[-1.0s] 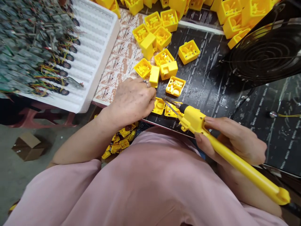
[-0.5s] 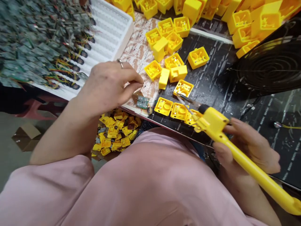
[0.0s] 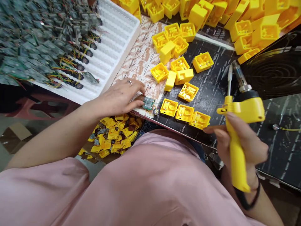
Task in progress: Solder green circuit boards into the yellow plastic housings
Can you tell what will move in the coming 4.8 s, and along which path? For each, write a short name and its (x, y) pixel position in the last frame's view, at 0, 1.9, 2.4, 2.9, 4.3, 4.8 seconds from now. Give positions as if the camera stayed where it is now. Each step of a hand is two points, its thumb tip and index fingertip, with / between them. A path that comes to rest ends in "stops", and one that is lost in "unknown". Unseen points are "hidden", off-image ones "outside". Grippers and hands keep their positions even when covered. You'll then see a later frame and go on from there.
yellow soldering gun: (242, 110) (219, 128) (207, 128) (213, 128) (203, 136) (207, 136)
left hand: (142, 102)/(144, 97) (172, 99)/(168, 103) (172, 100)/(167, 102) (172, 100)/(166, 103) (168, 107)/(162, 110) (169, 107)/(163, 109)
right hand: (206, 125)/(212, 115) (217, 138)/(237, 125) (201, 138)/(211, 140) (213, 140)/(218, 139) (201, 148)/(212, 150) (208, 150)/(216, 151)

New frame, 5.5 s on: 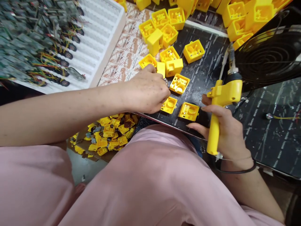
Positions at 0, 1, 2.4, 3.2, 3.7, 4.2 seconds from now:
yellow soldering gun: (226, 94) (219, 89) (243, 113) (204, 127) (210, 127) (211, 128)
yellow plastic housing: (169, 105) (169, 105) (159, 107) hidden hidden hidden
left hand: (161, 100)/(156, 101) (33, 28)/(49, 41) (165, 97)/(165, 100) (170, 95)/(166, 99) (172, 96)/(165, 102) (172, 96)/(165, 102)
right hand: (190, 120)/(198, 111) (186, 114)/(196, 101) (246, 154)/(275, 105) (198, 135)/(208, 139) (209, 139)/(212, 144) (206, 138)/(219, 144)

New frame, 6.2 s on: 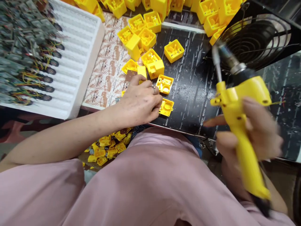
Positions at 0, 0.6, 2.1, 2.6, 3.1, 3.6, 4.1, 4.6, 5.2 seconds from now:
yellow soldering gun: hidden (189, 54) hidden hidden (198, 54) (215, 61) (207, 72) (196, 94) (189, 109)
yellow plastic housing: (164, 84) (171, 87) (177, 98) stops
yellow plastic housing: (142, 72) (141, 74) (162, 96) stops
green circuit board with wires: hidden hidden hidden outside (153, 97) (152, 96) (154, 96) hidden hidden
left hand: (157, 103)/(154, 107) (144, 83)/(147, 71) (68, 47)/(77, 44) outside (165, 90)/(168, 94) (166, 86)/(168, 88) (170, 97)/(163, 97) (144, 82)/(144, 87) (153, 88)/(149, 92)

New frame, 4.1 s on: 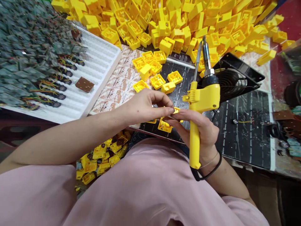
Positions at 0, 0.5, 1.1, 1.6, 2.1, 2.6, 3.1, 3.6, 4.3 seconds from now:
yellow soldering gun: (204, 99) (196, 111) (189, 122) (192, 122) (193, 121) (195, 121) (194, 125) (189, 127) (186, 126)
left hand: (176, 112)/(170, 112) (152, 99)/(150, 102) (157, 104)/(153, 107) (157, 103)/(153, 107) (157, 104)/(153, 107) (157, 103)/(154, 105) (157, 107)/(153, 109) (157, 107)/(150, 111) (159, 110)/(153, 112)

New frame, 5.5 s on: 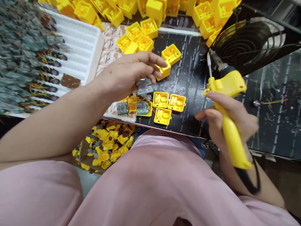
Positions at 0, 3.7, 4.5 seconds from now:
yellow soldering gun: (227, 87) (222, 115) (212, 120)
left hand: (151, 74)/(163, 70) (168, 93)/(168, 98) (167, 94)/(163, 97)
right hand: (201, 113)/(208, 94) (217, 127)/(242, 109) (204, 132)/(220, 131)

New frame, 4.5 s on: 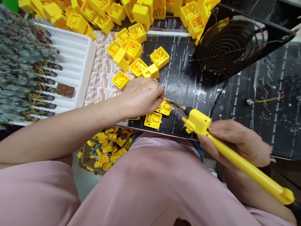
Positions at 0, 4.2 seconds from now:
yellow plastic housing: (151, 72) (158, 104)
yellow plastic housing: (138, 67) (157, 90)
left hand: (157, 97)/(155, 100) (160, 96)/(162, 82)

